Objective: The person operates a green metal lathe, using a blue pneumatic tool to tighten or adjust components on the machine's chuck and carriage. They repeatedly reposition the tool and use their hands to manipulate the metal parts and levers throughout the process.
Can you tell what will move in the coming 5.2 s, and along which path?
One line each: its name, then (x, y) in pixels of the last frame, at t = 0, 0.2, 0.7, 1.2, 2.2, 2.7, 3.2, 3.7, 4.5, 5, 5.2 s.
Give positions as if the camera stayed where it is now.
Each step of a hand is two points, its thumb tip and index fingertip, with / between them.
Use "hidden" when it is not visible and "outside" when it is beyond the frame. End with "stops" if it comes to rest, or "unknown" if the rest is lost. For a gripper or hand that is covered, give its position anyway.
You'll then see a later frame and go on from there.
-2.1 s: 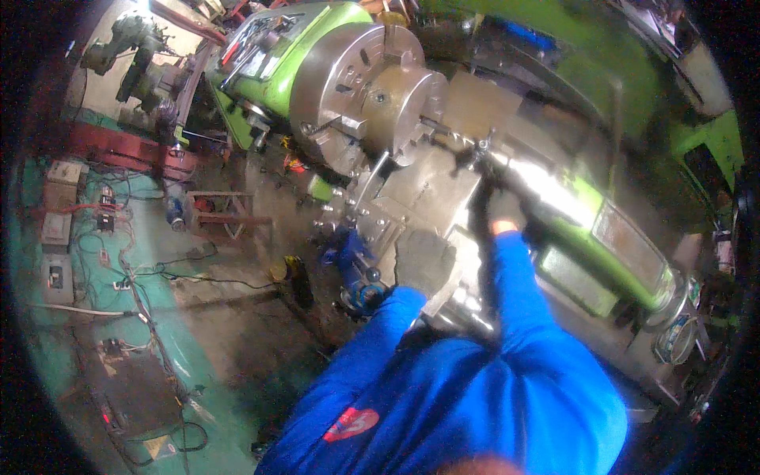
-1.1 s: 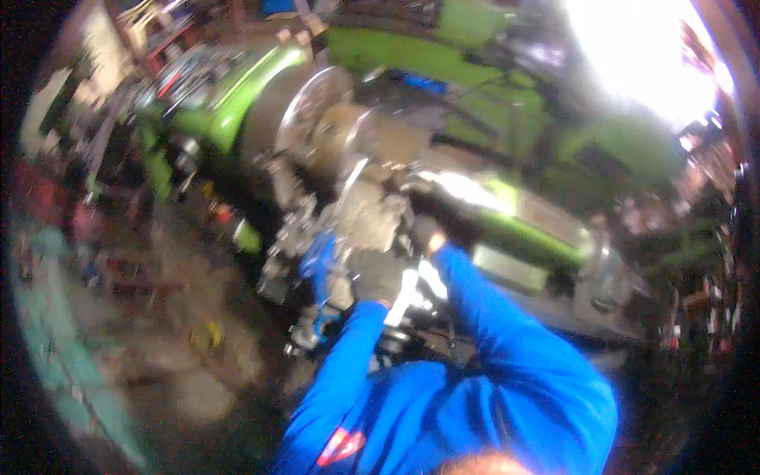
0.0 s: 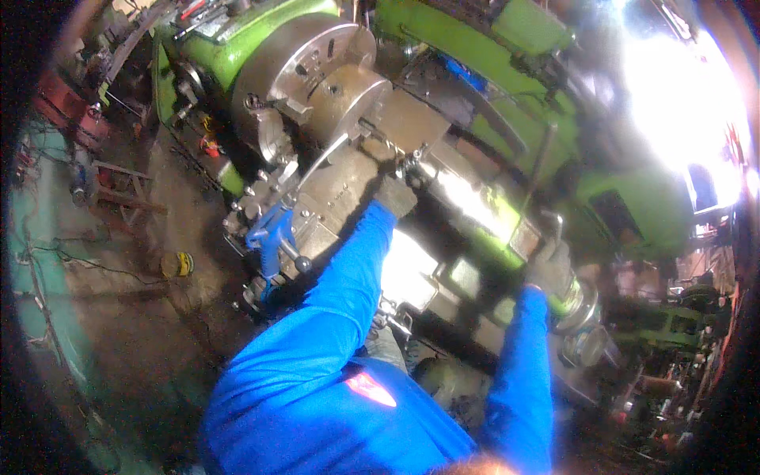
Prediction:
L-shaped steel hex key: (557, 228) (559, 227) (556, 223) (551, 220) (561, 229) (492, 184) (427, 149) (424, 145) (424, 147) (398, 179) (385, 194)
left hand: (401, 184)/(400, 173) (409, 182)/(407, 173) (413, 188)/(407, 168) (409, 186)/(402, 166) (396, 200)/(393, 199) (357, 263)/(346, 246) (349, 263)/(346, 253) (348, 261)/(347, 252) (349, 261)/(346, 253) (347, 255)/(345, 250) (350, 254)/(344, 250)
right hand: (551, 237)/(553, 241) (553, 237)/(556, 242) (551, 236)/(554, 243) (548, 235)/(552, 239) (554, 241)/(560, 237) (451, 140)/(449, 128) (444, 147)/(438, 146) (430, 137)/(423, 140) (418, 130)/(413, 134) (446, 132)/(444, 123) (488, 94)/(485, 97)

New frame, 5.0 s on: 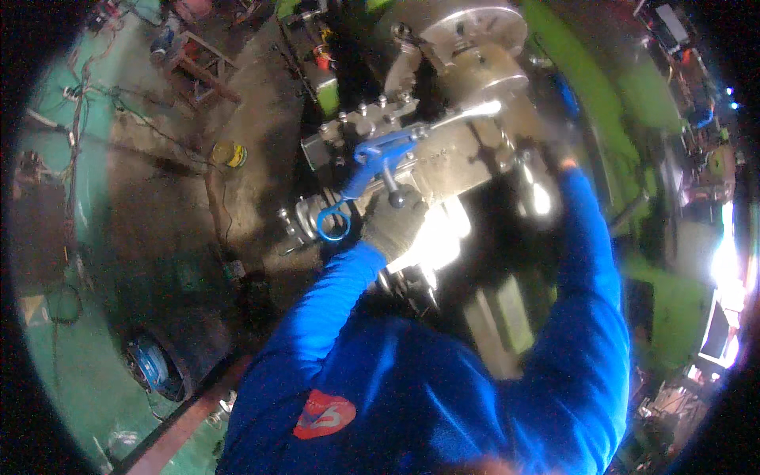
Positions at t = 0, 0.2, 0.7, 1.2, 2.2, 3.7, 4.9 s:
L-shaped steel hex key: (491, 171) (476, 179) (427, 203) (403, 201) hidden hidden (410, 199)
steel tap wrench with tap: (520, 157) (520, 157) (520, 157) (520, 157) (500, 148) (503, 153) (500, 163)
left hand: (416, 217)/(417, 211) (419, 217)/(415, 210) (371, 233)/(372, 228) (320, 257)/(320, 249) (523, 139)/(514, 128) (525, 153)/(524, 138) (490, 174)/(487, 162)
right hand: (542, 151)/(543, 143) (598, 138)/(593, 140) (401, 220)/(408, 219) (384, 231)/(403, 220) (596, 335)/(601, 339) (591, 355)/(594, 367) (581, 360)/(587, 361)

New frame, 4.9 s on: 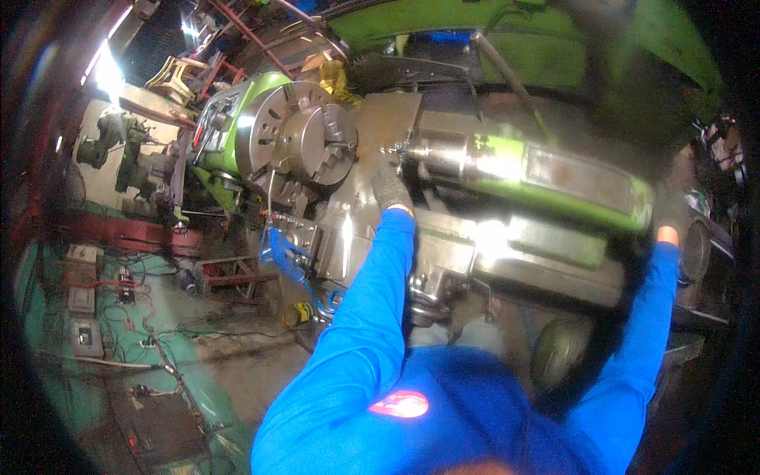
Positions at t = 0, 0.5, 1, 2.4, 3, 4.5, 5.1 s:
steel tap wrench with tap: (397, 153) (411, 149) (415, 152) (404, 150) (404, 151) (407, 149) (409, 148)
left hand: (398, 168)/(390, 163) (432, 181)/(427, 175) (439, 176)/(434, 176) (408, 146)/(406, 141) (410, 155)/(406, 148) (411, 143)/(394, 145) (413, 137)/(400, 138)
right hand: (657, 190)/(665, 182) (664, 184)/(671, 172) (663, 180)/(677, 178) (664, 181)/(678, 182) (663, 174)/(679, 163) (660, 179)/(687, 161) (669, 174)/(692, 154)

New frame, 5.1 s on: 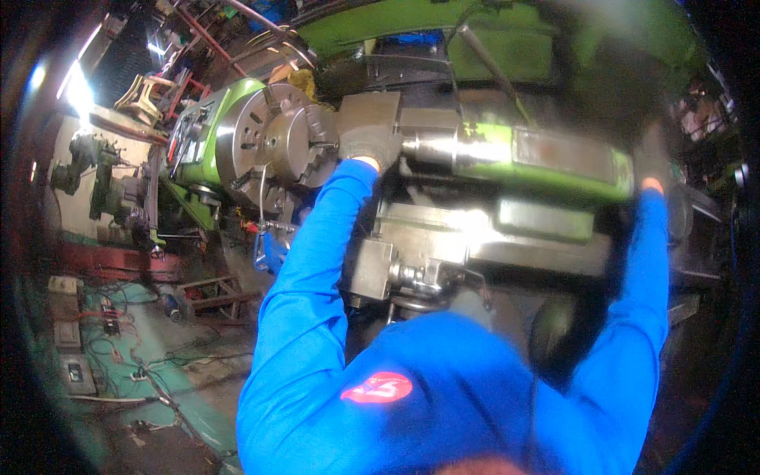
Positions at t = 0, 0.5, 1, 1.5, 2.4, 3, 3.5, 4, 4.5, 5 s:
left hand: (398, 132)/(384, 135) (395, 133)/(384, 135) (403, 134)/(390, 135) (415, 137)/(398, 144) (361, 147)/(372, 144) (372, 133)/(381, 131) (369, 145)/(379, 143) (382, 140)/(389, 140) (376, 141)/(374, 141) (383, 151)/(372, 146)
right hand: (643, 145)/(664, 124) (639, 145)/(652, 127) (639, 145)/(647, 135) (633, 143)/(636, 140) (637, 144)/(644, 143) (641, 146)/(659, 150) stops

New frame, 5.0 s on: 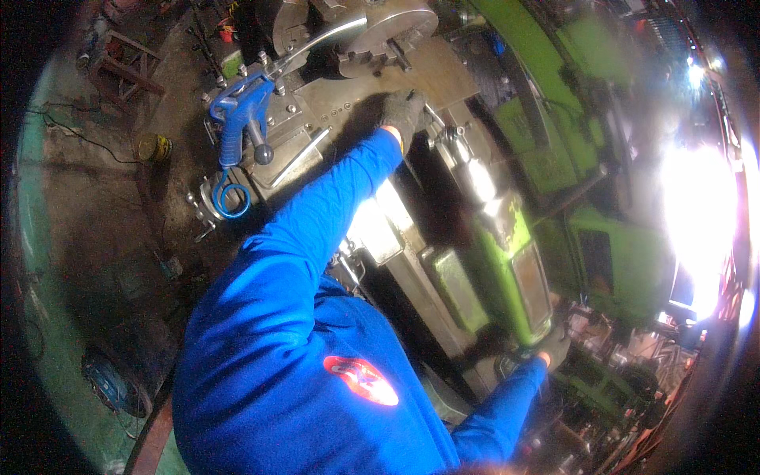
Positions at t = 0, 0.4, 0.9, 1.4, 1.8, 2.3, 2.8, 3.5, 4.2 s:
left hand: (427, 116)/(423, 101) (432, 111)/(427, 100) (436, 99)/(435, 102) (438, 108)/(438, 111) (432, 126)/(437, 118) (420, 89)/(437, 106) (438, 115)/(438, 114) (439, 120)/(445, 116) (446, 116)/(442, 115)

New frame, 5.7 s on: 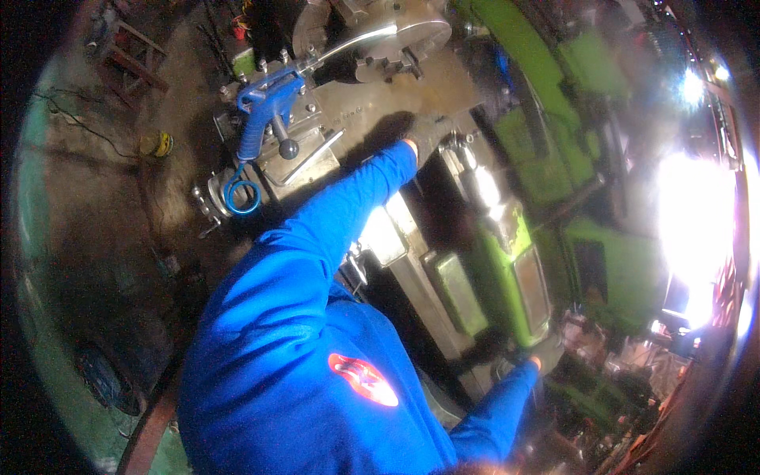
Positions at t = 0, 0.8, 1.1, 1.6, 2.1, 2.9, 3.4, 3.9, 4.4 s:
large tailstock handwheel: (540, 356) (538, 356) (541, 351) (542, 326) (541, 346) stops
small steel slide handwheel: (208, 208) (208, 208) (208, 208) (208, 208) (214, 190) (235, 137) (221, 131) (226, 143) (229, 137)
left hand: (456, 123)/(457, 125) (429, 101)/(438, 107) (412, 141)/(417, 132) (354, 272)/(356, 257) (225, 226)/(225, 206) (277, 117)/(278, 85) (267, 118)/(277, 100) (272, 112)/(260, 76) (285, 130)/(278, 83)
right hand: (559, 332)/(558, 344) (557, 333)/(556, 346) (557, 330)/(557, 341) (547, 309)/(549, 311) (558, 317)/(572, 321) (547, 260)/(551, 272) stops

